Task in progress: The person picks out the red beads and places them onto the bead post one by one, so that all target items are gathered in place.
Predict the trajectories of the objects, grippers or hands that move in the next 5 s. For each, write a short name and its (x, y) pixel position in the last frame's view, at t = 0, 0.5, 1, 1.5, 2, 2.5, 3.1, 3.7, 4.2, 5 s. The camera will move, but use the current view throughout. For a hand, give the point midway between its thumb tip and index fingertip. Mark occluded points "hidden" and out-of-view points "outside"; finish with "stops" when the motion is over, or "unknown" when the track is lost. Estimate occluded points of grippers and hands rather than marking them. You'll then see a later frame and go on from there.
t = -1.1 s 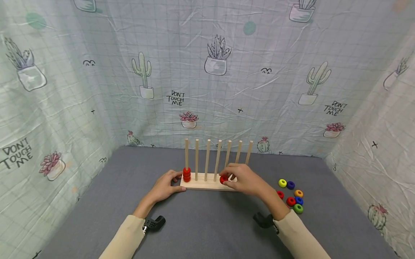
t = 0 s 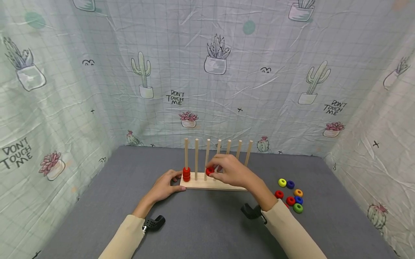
red bead: (209, 171) (203, 166) (199, 161) (196, 156) (195, 151) (194, 146) (192, 140) (189, 137) stops
right hand: (206, 173) (200, 169) (196, 164) (192, 160) (192, 153) (191, 148) (189, 141) (185, 139) stops

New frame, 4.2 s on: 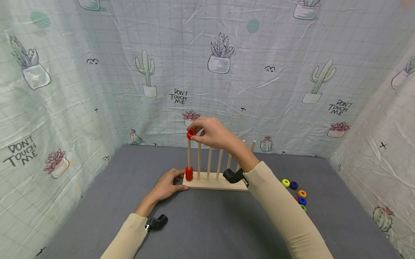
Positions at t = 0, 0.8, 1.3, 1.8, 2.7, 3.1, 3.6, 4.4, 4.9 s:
red bead: (191, 135) (190, 134) (190, 134) (190, 135) (190, 136) (190, 137) (190, 137) (190, 137) (190, 166)

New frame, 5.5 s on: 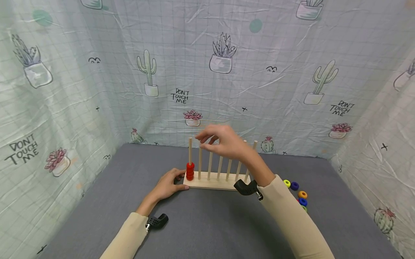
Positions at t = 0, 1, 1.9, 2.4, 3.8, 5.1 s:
right hand: (197, 143) (213, 168) (228, 180) (245, 185) (283, 196) (281, 196)

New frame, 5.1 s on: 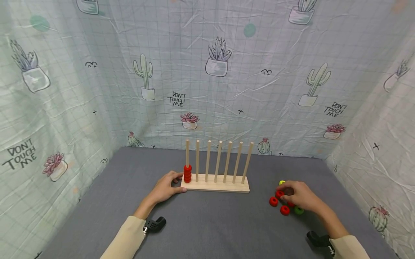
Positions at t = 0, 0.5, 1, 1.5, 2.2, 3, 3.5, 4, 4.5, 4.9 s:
red bead: (279, 194) (278, 190) (273, 188) (268, 186) (259, 186) (249, 184) (245, 184) (240, 183) (234, 182) (227, 179)
right hand: (278, 196) (276, 192) (271, 189) (266, 187) (257, 187) (248, 186) (244, 185) (238, 184) (231, 182) (224, 181)

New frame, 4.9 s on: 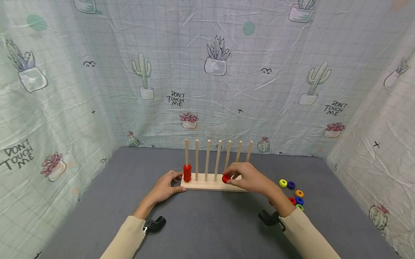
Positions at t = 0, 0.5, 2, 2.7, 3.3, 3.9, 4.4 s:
red bead: (226, 178) (219, 175) (202, 161) (197, 155) (196, 150) (195, 146) (194, 144)
right hand: (223, 180) (216, 177) (199, 164) (194, 157) (194, 151) (192, 148) (191, 145)

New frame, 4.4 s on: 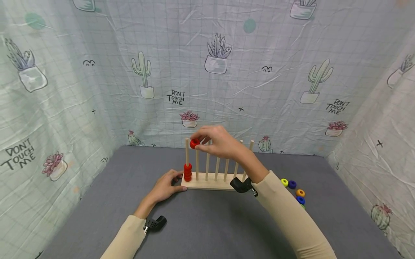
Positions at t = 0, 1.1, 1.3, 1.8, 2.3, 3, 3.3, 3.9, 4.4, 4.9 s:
red bead: (195, 143) (193, 138) (192, 139) (190, 138) (189, 137) stops
right hand: (192, 144) (190, 139) (190, 140) (187, 138) (186, 138) stops

